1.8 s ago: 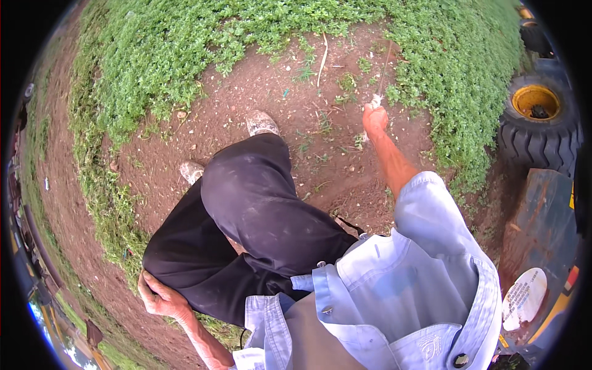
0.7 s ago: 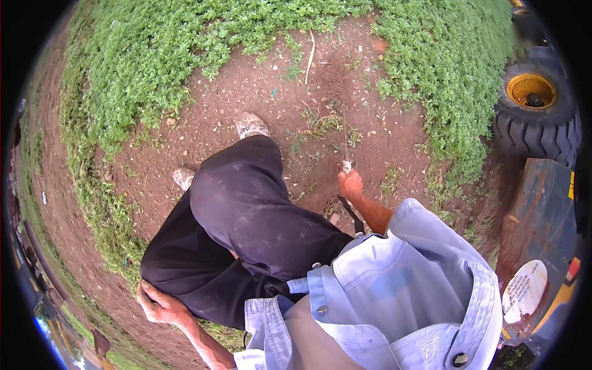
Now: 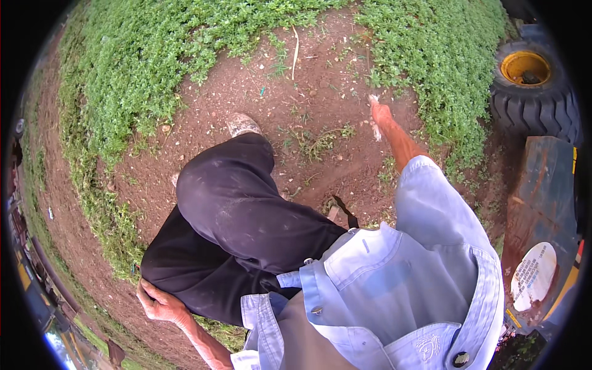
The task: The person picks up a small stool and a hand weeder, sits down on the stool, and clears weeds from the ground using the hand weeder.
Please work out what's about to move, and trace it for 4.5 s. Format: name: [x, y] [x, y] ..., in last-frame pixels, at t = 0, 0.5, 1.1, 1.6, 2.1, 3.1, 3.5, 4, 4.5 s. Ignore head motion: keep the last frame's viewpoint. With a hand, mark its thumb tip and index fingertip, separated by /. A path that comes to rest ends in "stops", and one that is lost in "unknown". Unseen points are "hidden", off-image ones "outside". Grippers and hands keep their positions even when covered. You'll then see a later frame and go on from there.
metal hand weeder with white-wrapped handle: [372, 92] [361, 168] [349, 142] [284, 110] [172, 150] [181, 124] [222, 110] [224, 92] [179, 118]
right hand: [372, 102]/[371, 116] [356, 184]/[354, 198] [345, 157]/[345, 170] [289, 124]/[301, 124] [185, 149]/[200, 140] [193, 120]/[210, 111] [233, 112]/[245, 105] [237, 98]/[249, 92] [189, 117]/[205, 108]

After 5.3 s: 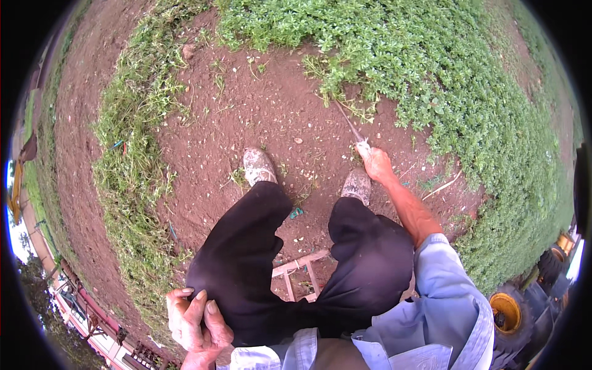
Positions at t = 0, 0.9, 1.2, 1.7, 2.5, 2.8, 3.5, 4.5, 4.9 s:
metal hand weeder with white-wrapped handle: [354, 131] [378, 166] [366, 91] [388, 157] [396, 197] [372, 113] [365, 99] [432, 231] [399, 159]
left hand: [208, 305]/[202, 295] [189, 301]/[182, 289] [187, 298]/[179, 286] [181, 295]/[175, 281] [180, 299]/[173, 287] [185, 301]/[178, 288] [188, 301]/[182, 289] [187, 301]/[181, 289] [191, 306]/[185, 293]
right hand: [358, 144]/[365, 151] [384, 189]/[390, 193] [373, 116]/[380, 125] [390, 182]/[396, 188] [395, 215]/[400, 221] [378, 143]/[383, 149] [375, 121]/[386, 128] [426, 244]/[427, 257] [399, 182]/[402, 188]

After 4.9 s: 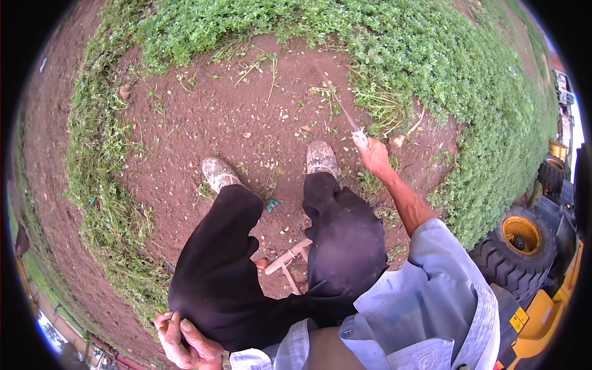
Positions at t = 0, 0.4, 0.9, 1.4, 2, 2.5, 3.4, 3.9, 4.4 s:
metal hand weeder with white-wrapped handle: [351, 120] [389, 183] [341, 89] [363, 147] [375, 187] [371, 106] [381, 109] [383, 101] [366, 171]
left hand: [181, 325]/[173, 315] [183, 331]/[173, 321] [186, 326]/[176, 317] [183, 326]/[173, 317] [184, 328]/[174, 319] [186, 326]/[177, 318] [184, 327]/[176, 327] [183, 324]/[175, 316] [184, 326]/[176, 317]
right hand: [357, 141]/[365, 147] [388, 198]/[393, 209] [352, 111]/[359, 116] [366, 166]/[371, 175] [371, 200]/[373, 211] [370, 129]/[376, 138] [378, 126]/[378, 136] [377, 128]/[377, 137] [365, 184]/[363, 194]

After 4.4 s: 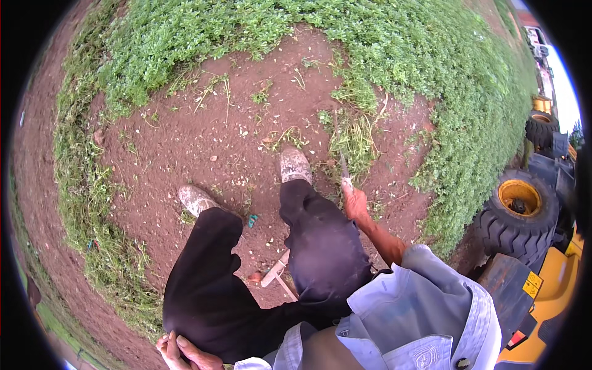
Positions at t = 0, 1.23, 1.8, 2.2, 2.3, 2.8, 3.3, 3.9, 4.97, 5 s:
metal hand weeder with white-wrapped handle: [344, 168] [351, 81] [361, 108] [363, 122] [386, 145] [401, 110] [386, 135] [366, 158] [372, 168] [376, 179]
left hand: [179, 340]/[171, 333] [174, 341]/[179, 362] [174, 330]/[170, 334] [177, 324]/[172, 327] [176, 330]/[170, 334] [180, 325]/[175, 327] [175, 327]/[174, 329] [180, 343]/[175, 341] [177, 342]/[172, 337] [176, 343]/[171, 337]
right hand: [344, 182]/[345, 191] [354, 95]/[360, 104] [371, 123]/[371, 132] [384, 135]/[391, 147] [384, 154]/[389, 170] [388, 130]/[392, 140] [388, 151]/[387, 157] [371, 173]/[377, 185] [375, 178]/[379, 190] [376, 194]/[380, 205]

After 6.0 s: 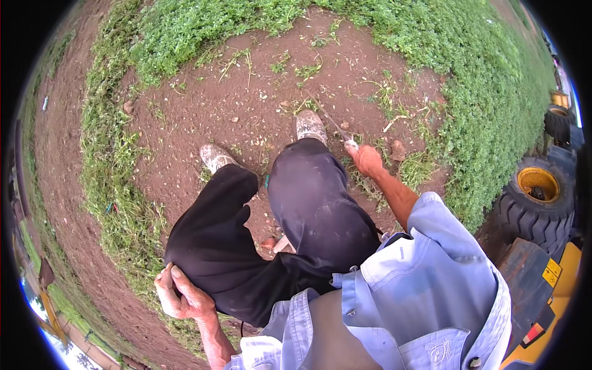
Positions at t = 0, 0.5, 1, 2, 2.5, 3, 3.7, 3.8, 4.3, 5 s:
metal hand weeder with white-wrapped handle: [339, 130] [408, 241] [396, 127] [413, 216] [413, 190] [410, 223] [324, 98] [318, 83] [358, 65] [371, 66]
left hand: [171, 271]/[168, 265] [169, 261]/[167, 256] [170, 256]/[166, 251] [171, 258]/[165, 253] [167, 262]/[160, 256] [172, 259]/[168, 256] [187, 261]/[183, 259] [181, 265]/[175, 261] [161, 238]/[158, 238] [153, 233]/[151, 221]
right hand: [347, 149]/[360, 157] [408, 256]/[411, 269] [393, 142]/[394, 156] [405, 229]/[400, 242] [412, 201]/[409, 213] [401, 234]/[398, 246] [334, 120]/[341, 130] [325, 105]/[333, 117] [351, 73]/[352, 85] [367, 75]/[370, 95]

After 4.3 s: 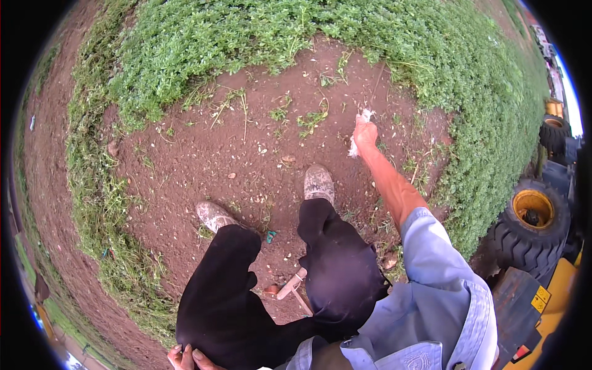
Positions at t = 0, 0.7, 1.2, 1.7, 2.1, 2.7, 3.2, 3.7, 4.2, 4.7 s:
metal hand weeder with white-wrapped handle: [371, 105] [386, 107] [402, 143] [382, 108] [353, 92] [352, 82] [377, 82] [344, 133] [309, 126] [328, 68]
left hand: [194, 348]/[189, 345] [181, 339]/[182, 340] [185, 336]/[180, 337] [184, 336]/[178, 334] [174, 344]/[175, 355] [171, 335]/[168, 345] [171, 344]/[173, 355] [169, 345]/[167, 347] [173, 346]/[168, 364] [175, 350]/[174, 350]
right hand: [363, 114]/[363, 126] [381, 119]/[381, 139] [407, 157]/[409, 173] [368, 120]/[370, 124] [334, 105]/[337, 113] [336, 95]/[341, 103] [364, 91]/[364, 100] [339, 150]/[343, 156] [310, 148]/[316, 153] [316, 85]/[320, 95]

